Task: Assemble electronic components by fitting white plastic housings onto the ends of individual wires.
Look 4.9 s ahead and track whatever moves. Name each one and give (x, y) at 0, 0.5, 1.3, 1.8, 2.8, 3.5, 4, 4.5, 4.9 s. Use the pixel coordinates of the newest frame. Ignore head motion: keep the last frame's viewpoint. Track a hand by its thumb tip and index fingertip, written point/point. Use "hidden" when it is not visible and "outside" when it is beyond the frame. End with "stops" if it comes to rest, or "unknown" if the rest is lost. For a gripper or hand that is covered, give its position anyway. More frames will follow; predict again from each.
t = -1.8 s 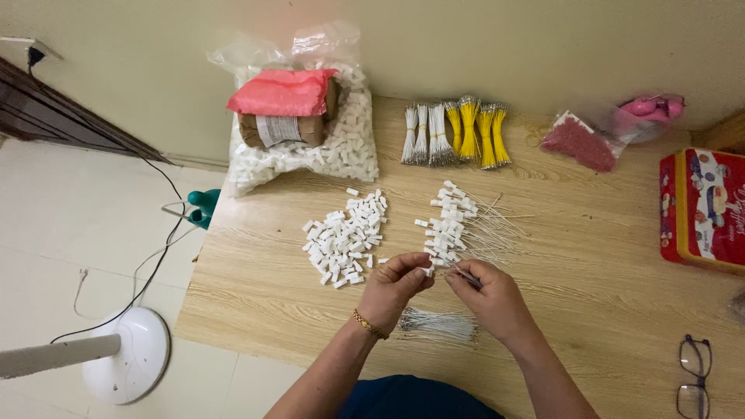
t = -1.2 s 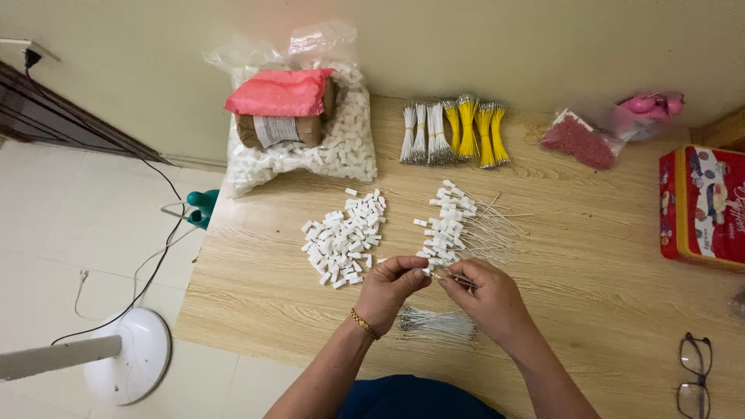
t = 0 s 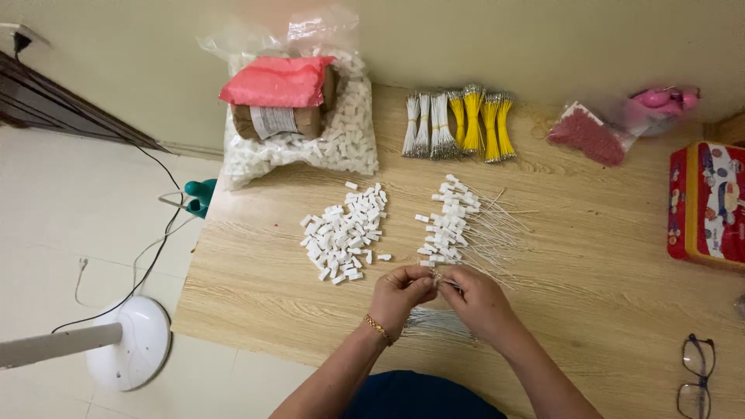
small bunch of white wires: (454, 284) (470, 261) (468, 273) (470, 274) (466, 267) (461, 260) (478, 262) (460, 266) (464, 258)
left hand: (428, 282)/(427, 274) (395, 264)/(393, 251) (433, 263)/(434, 259) (419, 251)/(426, 247) (428, 256)/(428, 254) (422, 248)/(420, 249) (426, 242)/(424, 228) (435, 260)/(441, 257) (437, 256)/(440, 260)
right hand: (442, 291)/(445, 289) (461, 263)/(452, 256) (448, 278)/(449, 270) (451, 275)/(449, 272) (450, 271)/(449, 270) (456, 260)/(450, 264) (472, 252)/(467, 257) (444, 267)/(444, 269) (451, 263)/(448, 263)

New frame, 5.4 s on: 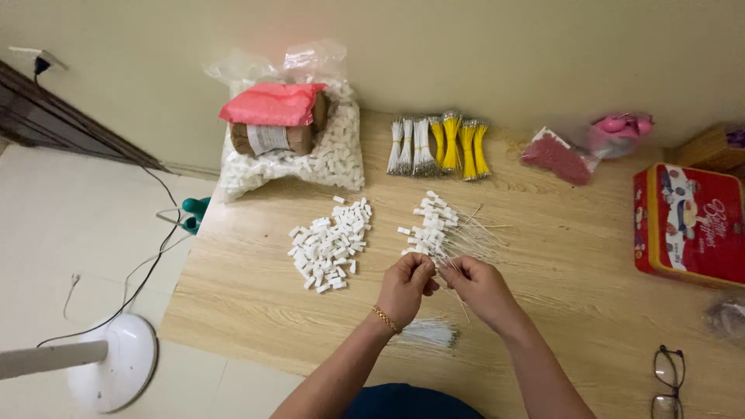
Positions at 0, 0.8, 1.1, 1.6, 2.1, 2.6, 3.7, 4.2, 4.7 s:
white plastic housing: hidden hidden hidden (382, 268) (427, 268) (424, 268) hidden hidden hidden
left hand: (428, 265)/(430, 268) (346, 258)/(349, 254) (370, 272)/(355, 264) (385, 274)/(384, 263) (422, 274)/(418, 263) (422, 276)/(423, 259) (357, 279)/(353, 272) (355, 275)/(353, 272) (421, 271)/(419, 256)
right hand: (447, 273)/(445, 277) (450, 282)/(451, 278) (444, 283)/(441, 281) (445, 282)/(442, 276) (451, 281)/(451, 275) (447, 281)/(446, 277) (451, 282)/(445, 272) (444, 272)/(439, 267) (444, 270)/(440, 256)

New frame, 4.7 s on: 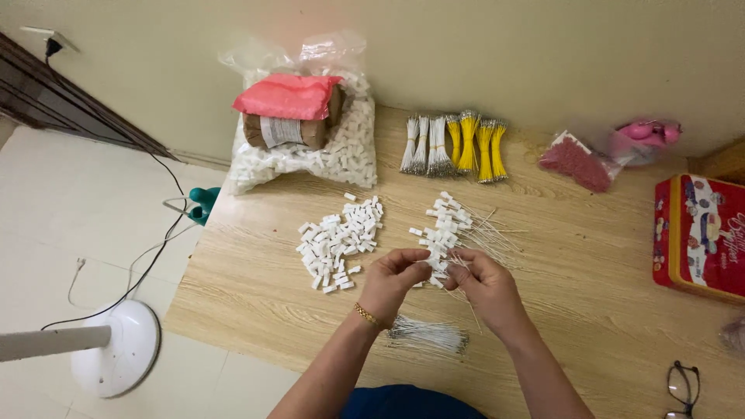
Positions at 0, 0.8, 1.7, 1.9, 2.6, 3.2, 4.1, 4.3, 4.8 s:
small bunch of white wires: (463, 268) (473, 269) (455, 279) (453, 279) (472, 270) (478, 259) (475, 263) (473, 263) (467, 264)
left hand: (429, 268)/(426, 253) (417, 252)/(428, 253) (424, 264)/(425, 272) (416, 269)/(414, 270) (399, 272)/(396, 263) (443, 263)/(443, 248) stops
right hand: (452, 269)/(449, 254) (457, 275)/(453, 269) (444, 283)/(444, 283) (446, 280)/(443, 278) (458, 266)/(454, 260) (461, 263)/(456, 257) (463, 262)/(461, 264) (461, 258)/(456, 262) (458, 263)/(458, 262)

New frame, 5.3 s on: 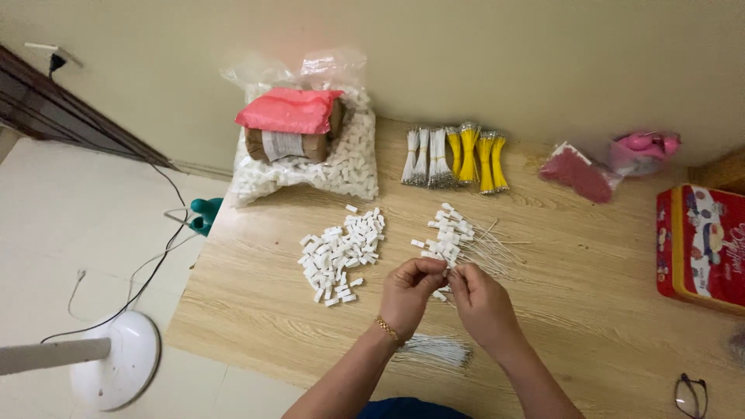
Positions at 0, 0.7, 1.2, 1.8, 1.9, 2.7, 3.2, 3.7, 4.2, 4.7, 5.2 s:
left hand: (439, 277)/(442, 269) (362, 284)/(362, 282) (423, 257)/(424, 248) (429, 260)/(427, 255) (425, 260)/(425, 255) (426, 263)/(422, 264) (427, 264)/(424, 264) (371, 283)/(368, 266) (353, 294)/(352, 288) (387, 294)/(391, 283) (390, 273)/(402, 269)
right hand: (450, 280)/(449, 281) (448, 280)/(441, 264) (451, 277)/(449, 271) (450, 278)/(447, 273) (447, 277)/(444, 271) (446, 278)/(446, 278) (443, 279)/(445, 279) (439, 295)/(434, 284) (408, 338)/(417, 341) (438, 315)/(432, 310) (439, 314)/(433, 320)

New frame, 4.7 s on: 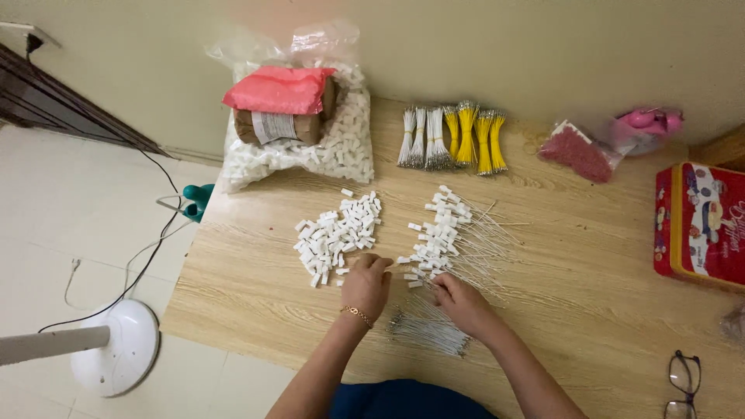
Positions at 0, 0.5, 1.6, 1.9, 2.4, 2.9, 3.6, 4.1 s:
small bunch of white wires: (442, 291) (445, 292) (449, 273) (454, 268) (456, 264) (457, 266) (468, 260) (467, 264)
white plastic housing: hidden hidden hidden (420, 254) (432, 255) (436, 260) (428, 250) (426, 247)
left hand: (387, 276)/(390, 265) (389, 255)/(401, 251) (378, 272)/(375, 265) (420, 264)/(423, 249) (429, 257)/(432, 257) (436, 263)/(438, 264) (421, 249)/(426, 238) (418, 243)/(424, 233)
right hand: (439, 296)/(432, 291) (439, 296)/(433, 301) (438, 280)/(438, 277) (442, 273)/(442, 273) (445, 270)/(439, 260) (442, 270)/(443, 275) (451, 260)/(444, 259) (449, 268)/(452, 262)

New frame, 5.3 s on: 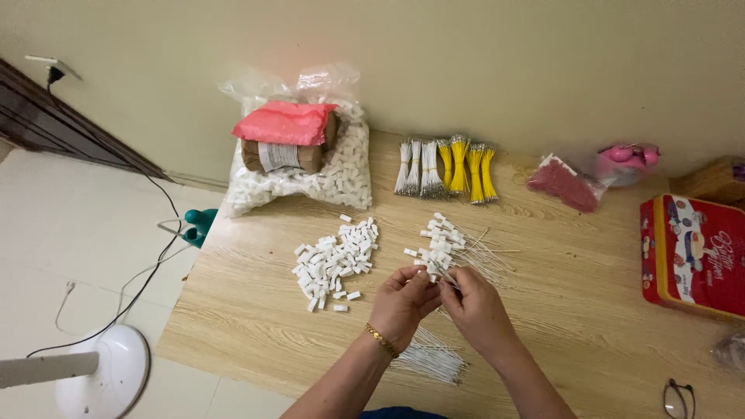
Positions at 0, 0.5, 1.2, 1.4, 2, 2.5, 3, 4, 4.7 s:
left hand: (423, 275)/(423, 270) (411, 287)/(402, 268) (406, 279)/(409, 270) (429, 284)/(429, 274) (411, 268)/(417, 258) (413, 265)/(419, 259) (412, 268)/(420, 258) (416, 270)/(422, 264) (389, 304)/(382, 284)

